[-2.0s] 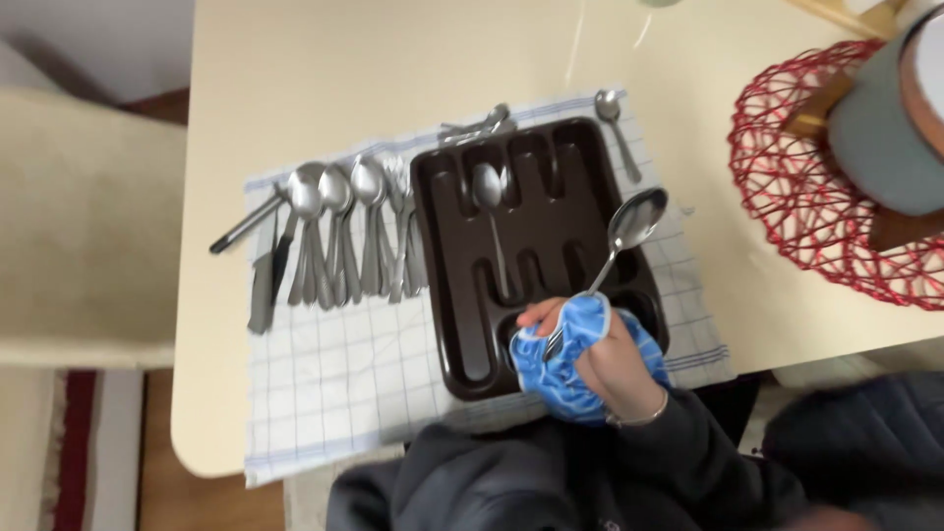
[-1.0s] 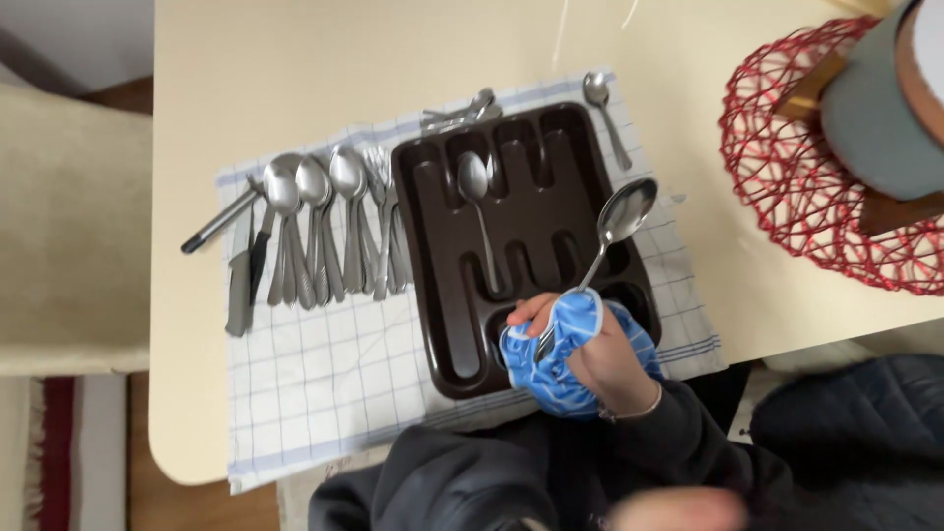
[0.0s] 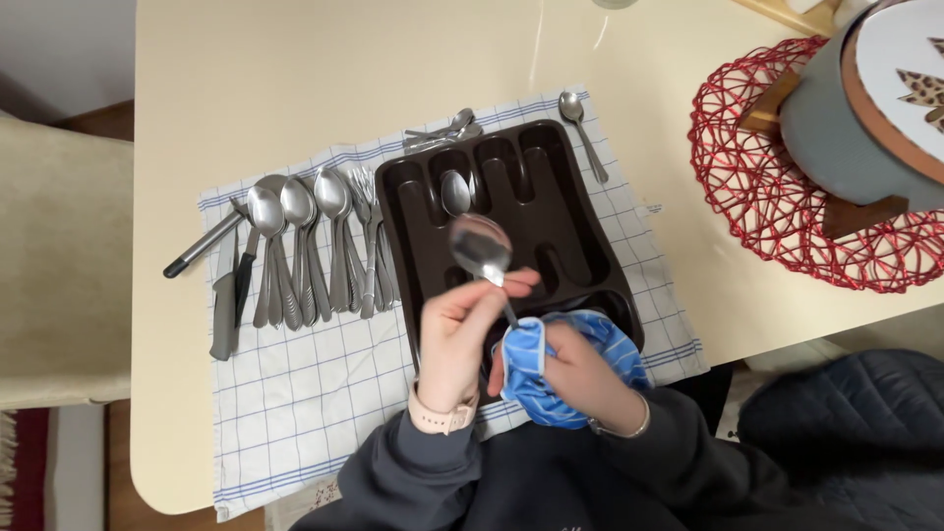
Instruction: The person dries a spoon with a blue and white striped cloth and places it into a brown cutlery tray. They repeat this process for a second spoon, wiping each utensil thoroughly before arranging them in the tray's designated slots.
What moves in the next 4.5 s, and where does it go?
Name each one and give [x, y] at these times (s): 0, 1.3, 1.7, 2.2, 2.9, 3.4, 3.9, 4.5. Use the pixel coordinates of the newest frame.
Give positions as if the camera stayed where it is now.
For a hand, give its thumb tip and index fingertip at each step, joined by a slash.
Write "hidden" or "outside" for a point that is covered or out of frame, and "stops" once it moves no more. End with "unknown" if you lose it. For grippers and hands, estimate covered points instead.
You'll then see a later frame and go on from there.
blue and white striped cloth: [558, 375] [572, 339] [579, 337] [618, 345] [606, 342] stops
steel tablespoon: [504, 302] [553, 333] [554, 340] [414, 251] [463, 242] stops
left hand: [505, 287]/[527, 283] [553, 340]/[558, 358] [554, 346]/[549, 365] [422, 241]/[428, 249] [466, 229]/[456, 236] [468, 231]/[453, 241] stops
right hand: [491, 345]/[506, 384] [591, 277]/[603, 314] [587, 280]/[574, 266] [706, 262]/[707, 259] [672, 262]/[656, 281] [663, 278]/[653, 296] stops

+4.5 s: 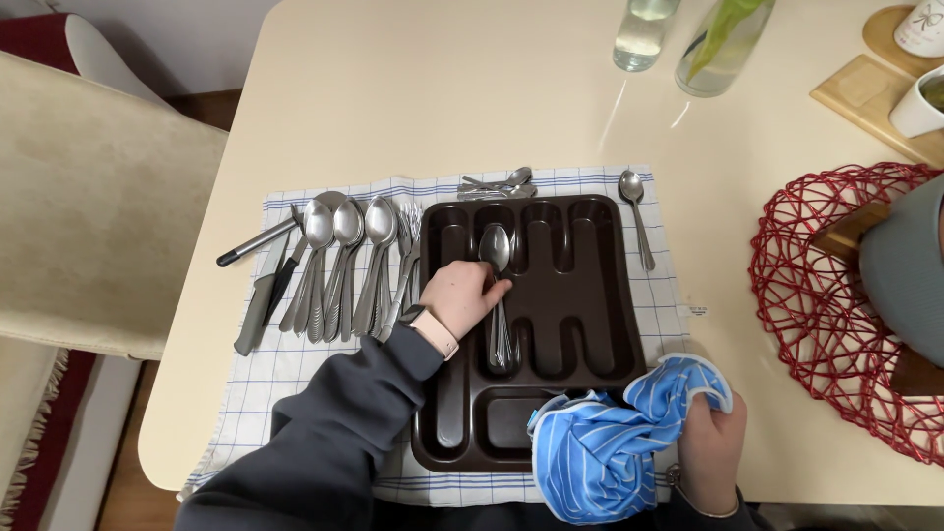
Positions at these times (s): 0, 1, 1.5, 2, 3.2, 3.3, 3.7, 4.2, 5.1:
blue and white striped cloth: [612, 440] [617, 431] [594, 430] [594, 430] [579, 434] [581, 439] [572, 437] [576, 431] [591, 426]
steel tablespoon: [317, 270] [317, 270] [317, 250] [306, 244] [551, 427] [554, 429] [545, 423] [547, 415] [518, 397]
left hand: [507, 283]/[481, 292] [340, 263]/[330, 268] [339, 262]/[331, 262] [311, 251]/[312, 251] [549, 432]/[547, 436] [549, 431]/[549, 434] [542, 424]/[540, 429] [541, 420]/[538, 430] [518, 400]/[518, 398]
right hand: [693, 386]/[678, 408] [661, 388]/[703, 354] unknown

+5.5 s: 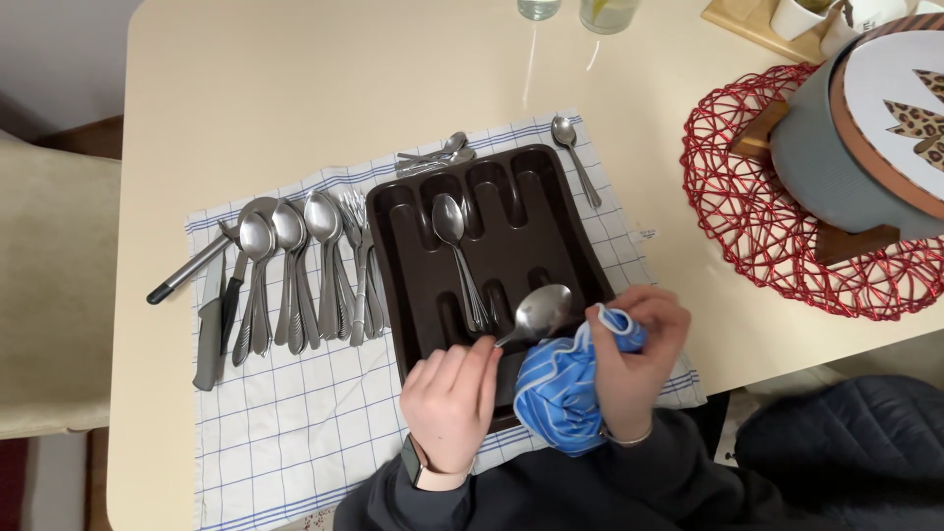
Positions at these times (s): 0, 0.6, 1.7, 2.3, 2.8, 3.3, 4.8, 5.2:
blue and white striped cloth: [566, 383] [552, 387] [570, 391] [557, 389] [592, 364] [592, 364] [538, 382] [539, 385]
left hand: [498, 350]/[490, 341] [509, 353]/[500, 343] [510, 351]/[503, 350] [505, 348]/[492, 352] [498, 342]/[490, 347] [491, 345]/[485, 350] [504, 357]/[492, 357] [515, 363]/[500, 364]
right hand: [590, 308]/[626, 310] [566, 324]/[563, 314] [572, 323]/[560, 305] [580, 321]/[555, 299] unknown

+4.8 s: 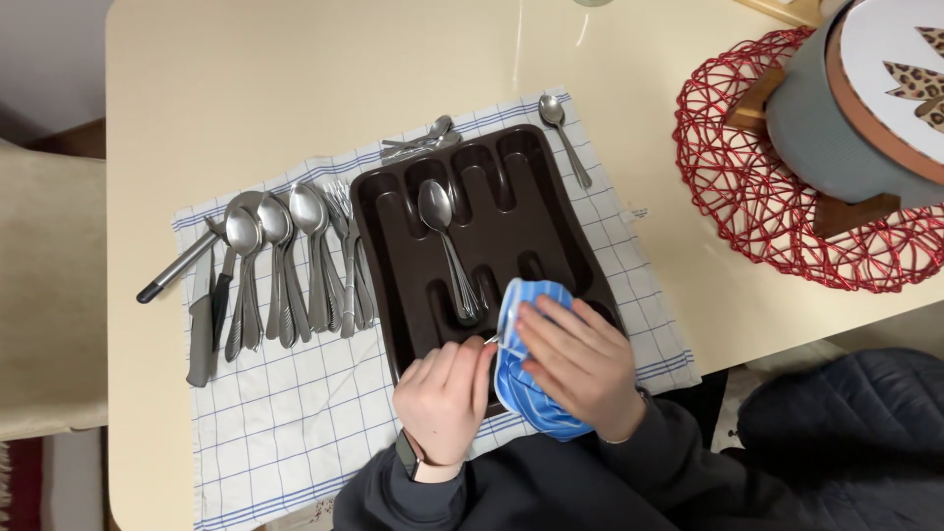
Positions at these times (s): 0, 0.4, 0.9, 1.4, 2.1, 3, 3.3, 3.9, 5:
blue and white striped cloth: [531, 369] [531, 372] [537, 371] [540, 368] [549, 374] [567, 349] [562, 346] [567, 356] [559, 351]
steel tablespoon: [485, 344] [493, 350] [497, 358] [495, 356] [514, 357] [469, 299] [459, 303] [421, 302] [457, 302]
left hand: [494, 346]/[482, 345] [505, 351]/[490, 352] [513, 356]/[489, 359] [512, 355]/[490, 360] [516, 358]/[511, 392] [471, 298]/[486, 314] [458, 301]/[476, 314] [421, 312]/[447, 324] [457, 304]/[472, 321]
right hand: [524, 355]/[515, 322] [532, 339]/[519, 332] [532, 334]/[525, 321] [551, 328]/[540, 324] [551, 320]/[532, 312] [535, 223]/[530, 208] [512, 246]/[477, 232] [518, 271]/[497, 270] [513, 258]/[470, 251]

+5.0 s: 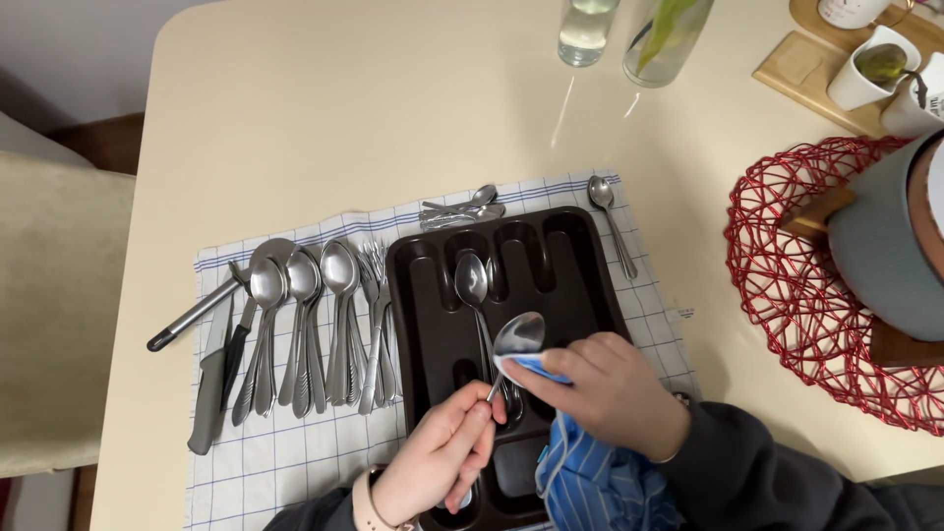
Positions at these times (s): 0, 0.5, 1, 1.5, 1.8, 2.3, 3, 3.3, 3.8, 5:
blue and white striped cloth: [593, 466] [597, 459] [596, 467] [599, 462] [598, 461] [592, 463] [597, 459] [592, 466] [609, 453] [612, 481]
steel tablespoon: [488, 403] [497, 408] [493, 408] [490, 409] [487, 406] [495, 412] [499, 420] [505, 425] [469, 390] [508, 410]
left hand: [489, 406]/[503, 426] [495, 413]/[507, 435] [493, 409]/[505, 433] [488, 411]/[502, 435] [486, 409]/[501, 433] [491, 414]/[505, 439] [498, 424]/[509, 450] [498, 427]/[512, 450] [466, 402]/[479, 404] [502, 421]/[504, 405]
right hand: [554, 363]/[510, 352] [572, 346]/[532, 329] [561, 369]/[516, 355] [567, 357]/[534, 346] [562, 361]/[536, 345] [558, 363]/[518, 352] [586, 344]/[538, 339] [567, 369]/[523, 356] [606, 353]/[580, 322] [567, 409]/[533, 384]

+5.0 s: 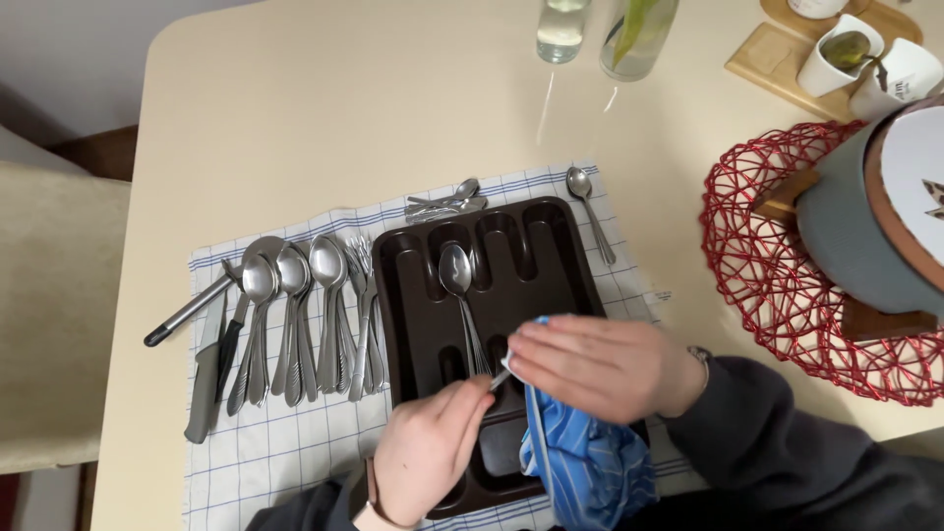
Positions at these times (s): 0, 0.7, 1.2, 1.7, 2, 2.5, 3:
blue and white striped cloth: [583, 445] [580, 429] [571, 422] [568, 419] [572, 416] stops
steel tablespoon: [488, 388] [480, 360] [471, 355] [470, 356] [473, 358] [480, 367] [481, 366]
left hand: [485, 400]/[487, 386] [470, 365]/[484, 380] [473, 360]/[469, 343] [473, 364]/[467, 348] [477, 364]/[471, 352] [484, 371]/[477, 361] [487, 369]/[477, 359]
right hand: [539, 381]/[508, 359] [553, 314]/[537, 293] [528, 321]/[505, 311] [520, 326]/[500, 318] [537, 328]/[504, 330] [551, 303]/[516, 299] [546, 312]/[517, 311]

